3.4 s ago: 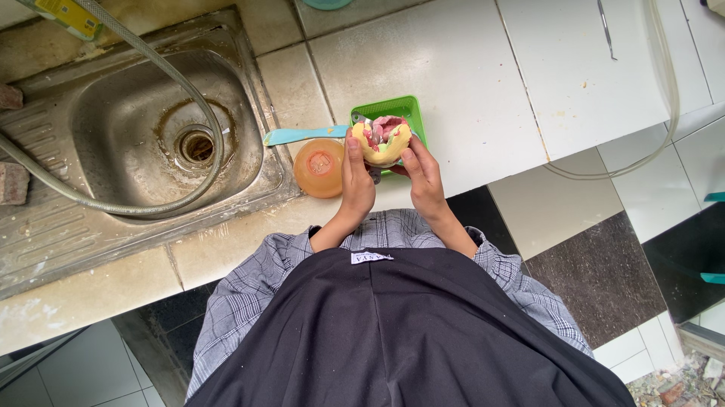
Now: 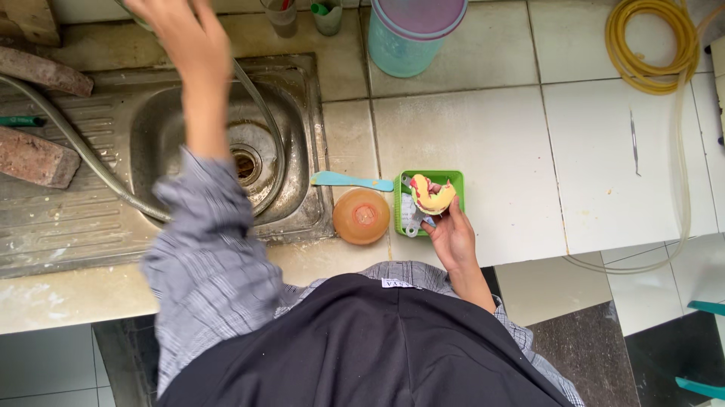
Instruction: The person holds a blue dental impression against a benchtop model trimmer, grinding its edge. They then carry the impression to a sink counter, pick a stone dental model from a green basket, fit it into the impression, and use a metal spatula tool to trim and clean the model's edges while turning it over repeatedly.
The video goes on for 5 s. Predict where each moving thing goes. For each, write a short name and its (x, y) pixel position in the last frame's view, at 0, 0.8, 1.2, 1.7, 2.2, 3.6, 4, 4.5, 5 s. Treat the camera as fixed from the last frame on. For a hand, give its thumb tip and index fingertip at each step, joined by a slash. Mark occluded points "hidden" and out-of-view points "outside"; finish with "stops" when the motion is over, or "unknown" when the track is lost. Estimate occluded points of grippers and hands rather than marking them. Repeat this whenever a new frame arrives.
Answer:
metal dental impression tray with yellow stone cast: (432, 198) (372, 198) (335, 215) (380, 211) (411, 221) (409, 235) (410, 234) (412, 227) (407, 214)
grey flexible hose: (138, 205) (170, 232) stops
left hand: outside (352, 204)/(348, 188) (311, 218)/(313, 205) (360, 215)/(367, 200) (411, 218)/(395, 217) (399, 218)/(392, 225) (407, 221)/(397, 226) (407, 213)/(402, 221) (391, 203)/(395, 203)
right hand: (458, 197)/(440, 184) (394, 188)/(372, 182) (354, 211)/(336, 199) (399, 217)/(392, 191) (413, 218)/(409, 211) (411, 239)/(404, 224) (416, 234)/(407, 219) (422, 226)/(410, 210) (434, 216)/(425, 200)

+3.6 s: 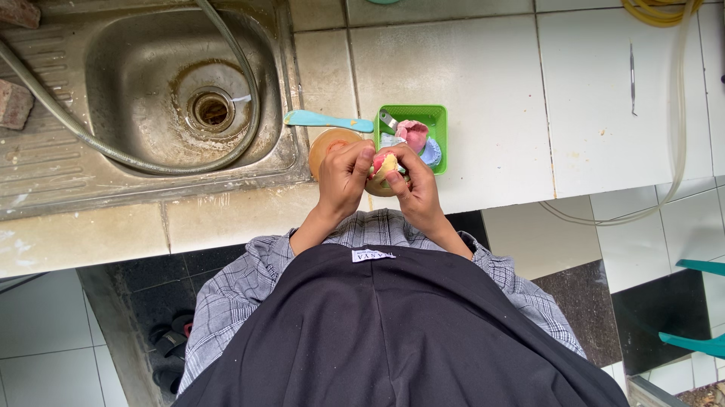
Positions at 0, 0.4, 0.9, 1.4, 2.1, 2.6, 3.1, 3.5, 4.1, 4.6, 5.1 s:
metal dental impression tray with yellow stone cast: (385, 170) (387, 169) (390, 165) (384, 149) (376, 157) (375, 158) (388, 160) (384, 160) (388, 156) stops
left hand: (372, 149)/(369, 162) (382, 154)/(374, 163) (384, 148)/(380, 161) (365, 136)/(371, 139) (366, 136)/(363, 143) (359, 127)/(374, 135) (368, 143)/(373, 151) (369, 151)/(375, 147) (386, 159)/(376, 140) (384, 153)/(373, 139) (389, 155)/(381, 140)
right hand: (386, 171)/(380, 159) (391, 167)/(383, 153) (400, 162)/(388, 148) (411, 150)/(403, 135) (397, 160)/(375, 154) (391, 162)/(379, 160) (412, 150)/(385, 152) (415, 149)/(379, 151) (420, 145)/(386, 147) (412, 144)/(379, 141) (411, 153)/(401, 143)

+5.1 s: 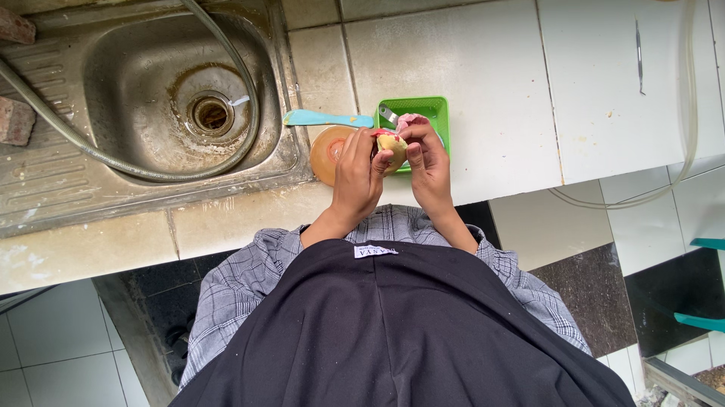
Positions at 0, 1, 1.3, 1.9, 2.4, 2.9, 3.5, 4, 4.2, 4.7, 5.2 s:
metal dental impression tray with yellow stone cast: (390, 147) (397, 153) (395, 155) (396, 154) (393, 156) (407, 133) (396, 138) (408, 140) (400, 147) (406, 144) (401, 153)
left hand: (390, 151)/(382, 136) (389, 158)/(391, 138) (387, 164)/(388, 142) (413, 161)/(395, 117) (409, 162)/(405, 131) (394, 145)/(380, 119) (393, 155)/(377, 115) (388, 143)/(377, 123) (377, 129)/(382, 135) (378, 129)/(388, 115) (395, 151)/(409, 135)
right hand: (413, 147)/(402, 138) (424, 153)/(403, 148) (420, 156)/(400, 154) (439, 147)/(405, 138) (432, 140)/(402, 141) (448, 131)/(419, 116) (433, 139)/(415, 136) (420, 150)/(408, 139) (403, 158)/(397, 145) (414, 148)/(400, 134) (401, 159)/(395, 147)

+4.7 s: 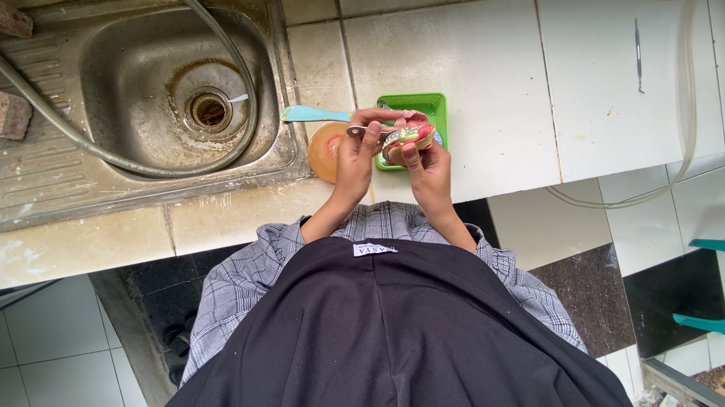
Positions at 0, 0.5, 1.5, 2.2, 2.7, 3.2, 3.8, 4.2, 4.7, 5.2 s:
metal dental impression tray with yellow stone cast: (404, 140) (399, 149) (390, 152) (394, 156) (391, 157) (406, 149) (397, 133) (404, 133) (395, 137) (384, 144)
left hand: (376, 124)/(386, 111) (393, 146)/(407, 130) (385, 144)/(386, 136) (383, 144)/(396, 137) (384, 152)/(392, 133) (384, 136)/(387, 136) (366, 117)/(376, 105) (387, 127)/(390, 118) (397, 132)/(409, 127) (361, 123)/(392, 105)
right hand: (411, 144)/(398, 130) (398, 154)/(393, 144) (395, 153)/(391, 131) (401, 158)/(402, 133) (394, 167)/(396, 137) (427, 138)/(417, 116) (435, 136)/(400, 117) (404, 144)/(400, 130) (426, 129)/(387, 134) (375, 166)/(382, 129)

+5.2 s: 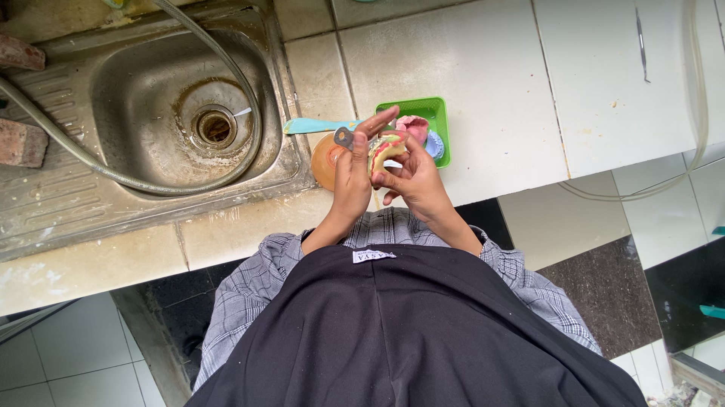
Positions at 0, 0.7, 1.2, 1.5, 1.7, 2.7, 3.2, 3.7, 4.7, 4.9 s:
metal dental impression tray with yellow stone cast: (384, 151) (406, 147) (374, 157) (373, 157) (370, 152) (385, 155) (306, 150) (187, 124) (179, 6) (175, 6)
left hand: (360, 133)/(390, 113) (384, 172)/(364, 127) (363, 139)/(364, 133) (369, 143)/(363, 131) (385, 154)/(356, 126) (405, 165)/(369, 147) (316, 146)/(301, 132) (201, 119)/(177, 106) outside outside
right hand: (376, 174)/(382, 136) (431, 155)/(426, 122) (381, 173)/(383, 135) (385, 169)/(388, 130) (397, 166)/(374, 144) (418, 134)/(387, 146) (335, 110)/(319, 80) unknown

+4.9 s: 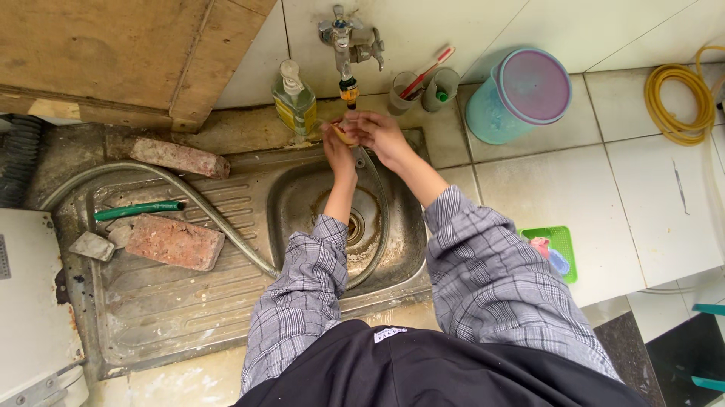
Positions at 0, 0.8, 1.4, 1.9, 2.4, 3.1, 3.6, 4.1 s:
metal dental impression tray with yellow stone cast: (344, 133) (366, 132) (339, 146) (356, 143) (361, 175) (392, 235) (384, 265) (379, 264)
left hand: (327, 117)/(338, 108) (343, 110)/(356, 106) (310, 133)/(330, 123) (331, 122)/(352, 112) (353, 173)/(354, 160) (382, 237)/(382, 233) (382, 263)/(372, 262) (369, 259)/(367, 256)
right hand: (357, 109)/(346, 109) (383, 121)/(368, 116) (352, 111)/(351, 114) unknown

